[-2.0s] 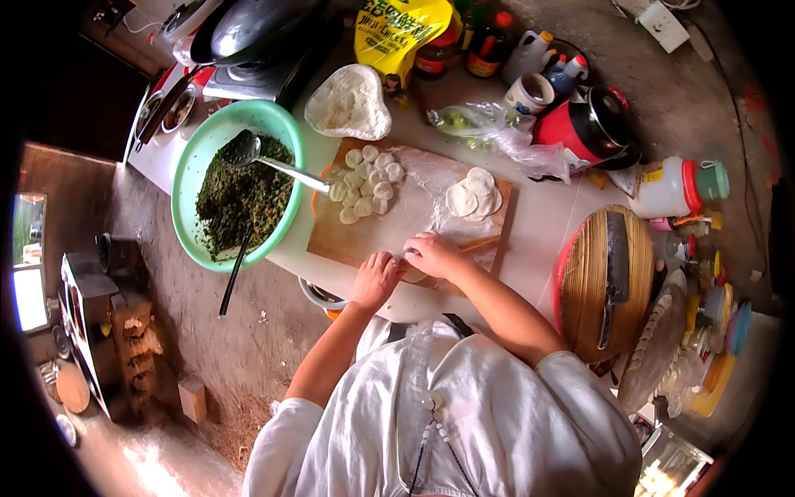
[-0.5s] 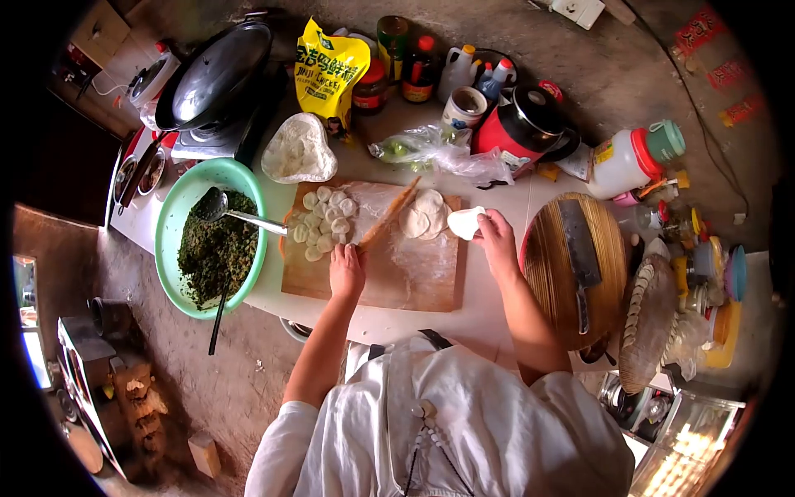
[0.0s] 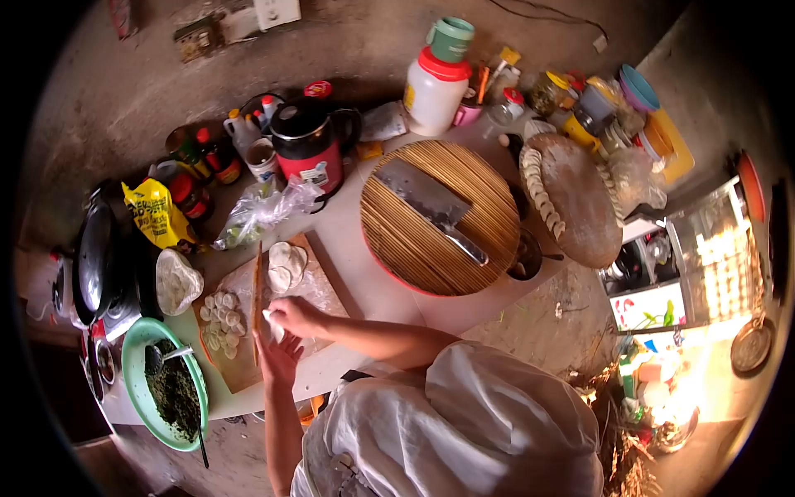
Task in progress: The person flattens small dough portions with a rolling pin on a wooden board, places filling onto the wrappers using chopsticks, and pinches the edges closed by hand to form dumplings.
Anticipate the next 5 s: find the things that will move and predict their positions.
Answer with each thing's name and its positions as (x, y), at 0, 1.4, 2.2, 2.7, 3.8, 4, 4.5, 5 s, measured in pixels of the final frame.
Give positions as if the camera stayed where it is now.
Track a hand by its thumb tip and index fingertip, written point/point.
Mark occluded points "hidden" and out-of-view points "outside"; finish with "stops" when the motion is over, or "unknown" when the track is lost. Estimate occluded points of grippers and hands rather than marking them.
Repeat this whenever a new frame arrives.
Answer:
pair of dark chopsticks: (202, 445) (202, 445) (177, 409) (188, 429) (194, 414) (194, 413) (190, 407) (192, 404)
round dumpling wrapper: (273, 323) (219, 475) (154, 445) (151, 444) (159, 443) stops
left hand: (256, 331)/(287, 327) (213, 474)/(216, 461) (151, 448)/(150, 437) (148, 446)/(148, 435) (162, 449)/(156, 435) unknown
right hand: (271, 316)/(272, 314) (205, 469)/(201, 462) (164, 412)/(168, 411) (174, 428)/(178, 427) (179, 414)/(185, 416) (179, 407)/(185, 412) (176, 414)/(181, 410) (177, 396)/(183, 402)

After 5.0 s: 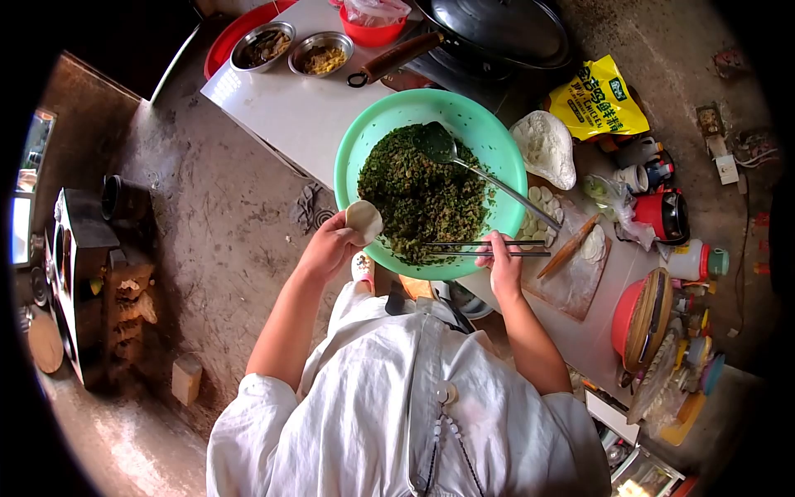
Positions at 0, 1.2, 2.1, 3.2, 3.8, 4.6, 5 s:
pair of dark chopsticks: (487, 250) (485, 296) (521, 250) (516, 250) (501, 274) (449, 302) (449, 302)
round dumpling wrapper: (363, 222) (441, 211) (435, 235) (443, 239) (421, 230) (481, 255) (482, 263)
left hand: (360, 237)/(369, 208) (432, 212)/(454, 196) (408, 188)/(452, 214) (416, 196)/(454, 220) (406, 216)/(433, 212) (471, 275)/(493, 241) (489, 274)/(498, 245)
right hand: (498, 232)/(486, 239) (475, 312)/(483, 301) (567, 242)/(551, 247) (553, 239)/(541, 246) (488, 262)/(487, 263) (492, 268)/(504, 264) (504, 257)/(511, 251)

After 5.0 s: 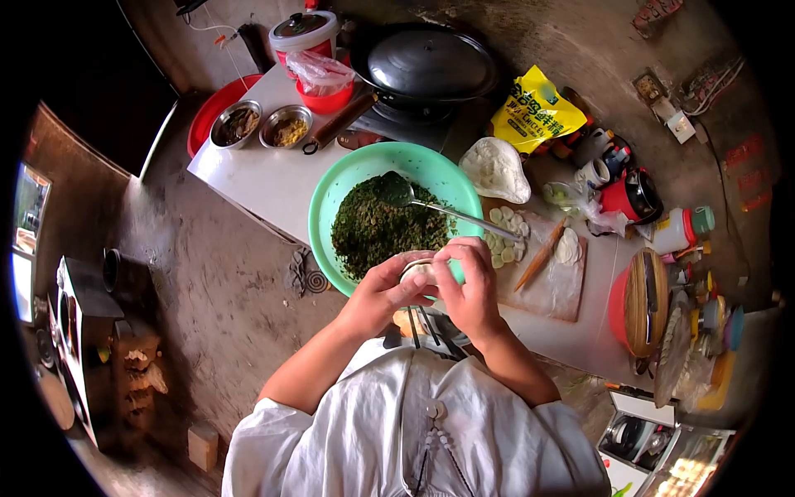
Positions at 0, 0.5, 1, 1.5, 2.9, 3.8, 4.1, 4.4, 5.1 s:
round dumpling wrapper: (420, 272) (432, 268) (459, 272) (468, 279) (479, 296) (480, 306) (478, 312) (474, 316) (482, 316)
left hand: (425, 278)/(435, 257) (421, 272)/(433, 246) (450, 278)/(459, 248) (461, 288)/(471, 258) (479, 304)/(484, 264) (478, 331)/(493, 260) (477, 333)/(498, 261) (479, 339)/(500, 268) (484, 333)/(489, 308)
right hand: (437, 263)/(441, 256) (450, 282)/(459, 261) (483, 277)/(493, 267) (483, 283)/(494, 269) (492, 297)/(501, 287) (485, 312)/(491, 307) (478, 316)/(485, 313) (479, 318)/(485, 314) (486, 321)/(494, 308)

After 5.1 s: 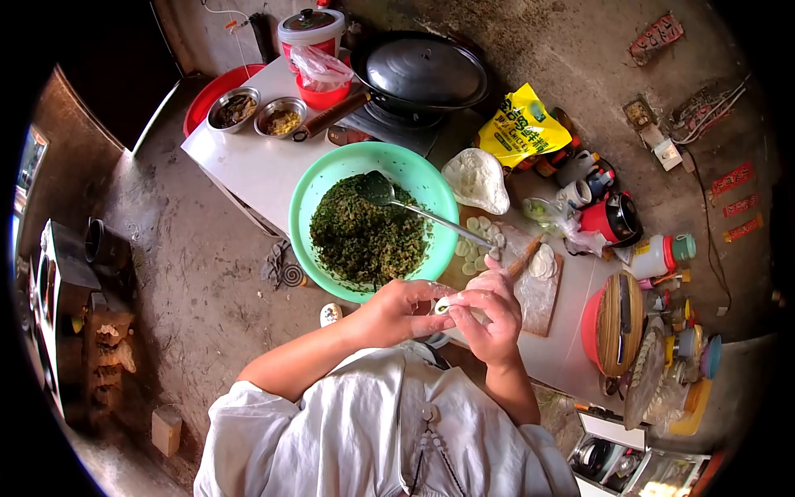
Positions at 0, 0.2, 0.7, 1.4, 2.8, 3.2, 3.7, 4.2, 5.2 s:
round dumpling wrapper: (443, 306) (446, 306) (442, 309) (435, 305) (426, 258) (424, 249) (422, 246) (428, 246) (430, 268)
left hand: (446, 324)/(452, 300) (447, 324)/(453, 302) (441, 327)/(446, 308) (437, 321)/(442, 311) (424, 262)/(431, 243) (424, 254)/(430, 232) (424, 257)/(424, 228) (425, 263)/(424, 231) (428, 276)/(433, 252)
right hand: (447, 310)/(455, 296) (453, 308)/(464, 295) (442, 314)/(447, 300) (436, 299)/(439, 297) (443, 248)/(444, 258) (443, 249)/(444, 259) (451, 251)/(447, 265) (451, 262)/(451, 275) (450, 270)/(456, 282)

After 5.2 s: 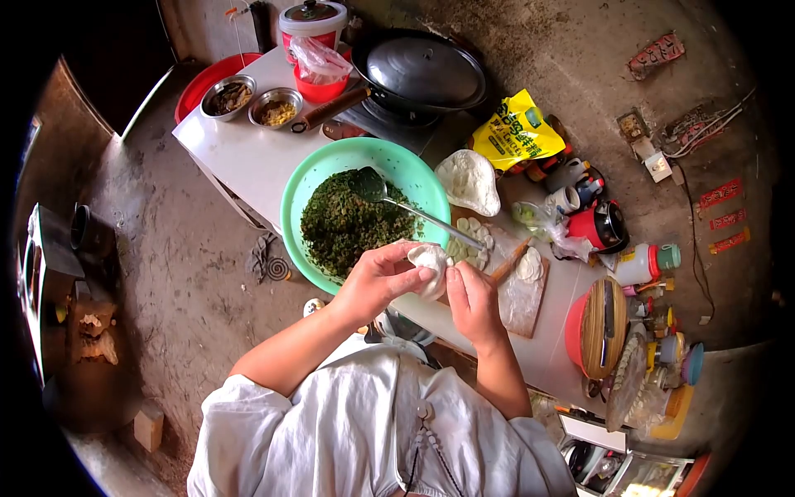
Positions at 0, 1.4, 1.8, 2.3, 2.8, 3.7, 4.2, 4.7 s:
round dumpling wrapper: (430, 267) (417, 286) (411, 299) (421, 281) (420, 273) (442, 258) (447, 304) (514, 289)
left hand: (428, 275)/(433, 251) (420, 282)/(422, 281) (419, 294)/(420, 287) (424, 287)/(428, 267) (419, 271)/(420, 253) (431, 266)/(428, 243) (446, 252)/(467, 270) (484, 275)/(489, 293)
right hand: (450, 270)/(454, 281) (433, 274)/(439, 280) (428, 279)/(436, 289) (442, 271)/(445, 283) (439, 280)/(445, 289) (453, 282)/(464, 281) (458, 310)/(461, 290) (524, 296)/(523, 287)

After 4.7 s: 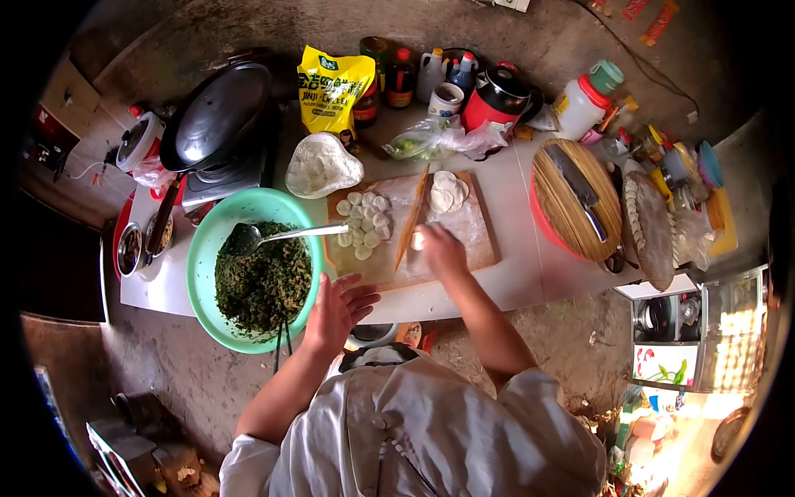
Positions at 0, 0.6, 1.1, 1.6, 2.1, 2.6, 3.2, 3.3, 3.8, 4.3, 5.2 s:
pair of dark chopsticks: (282, 340) (282, 340) (282, 340) (282, 340) (282, 340) (273, 321) (277, 307) (276, 320) (300, 298) (304, 307) (274, 318)
round dumpling wrapper: (419, 240) (447, 245) stops
round dumpling wrapper: hidden hidden (442, 183) (341, 241) (236, 314) (205, 340) (206, 340) (208, 340) (211, 347) (212, 347) (219, 339)
left hand: (319, 275)/(359, 278) (285, 298)/(322, 298) (231, 300)/(262, 298) (236, 306)/(264, 299) (218, 319)/(232, 304) (196, 341)/(203, 335) (197, 336)/(205, 332) (199, 336)/(206, 332) (202, 342)/(209, 336) (205, 345)/(210, 337) (217, 344)/(220, 329)
right hand: (437, 238)/(429, 229) (444, 197)/(448, 194) (443, 199)/(450, 195) (342, 241)/(339, 231) (277, 300)/(261, 283) (260, 309)/(264, 310) (265, 306)/(265, 307) (265, 323)/(267, 320) (288, 290)/(290, 294) (299, 294)/(301, 302) (265, 311)/(265, 313)

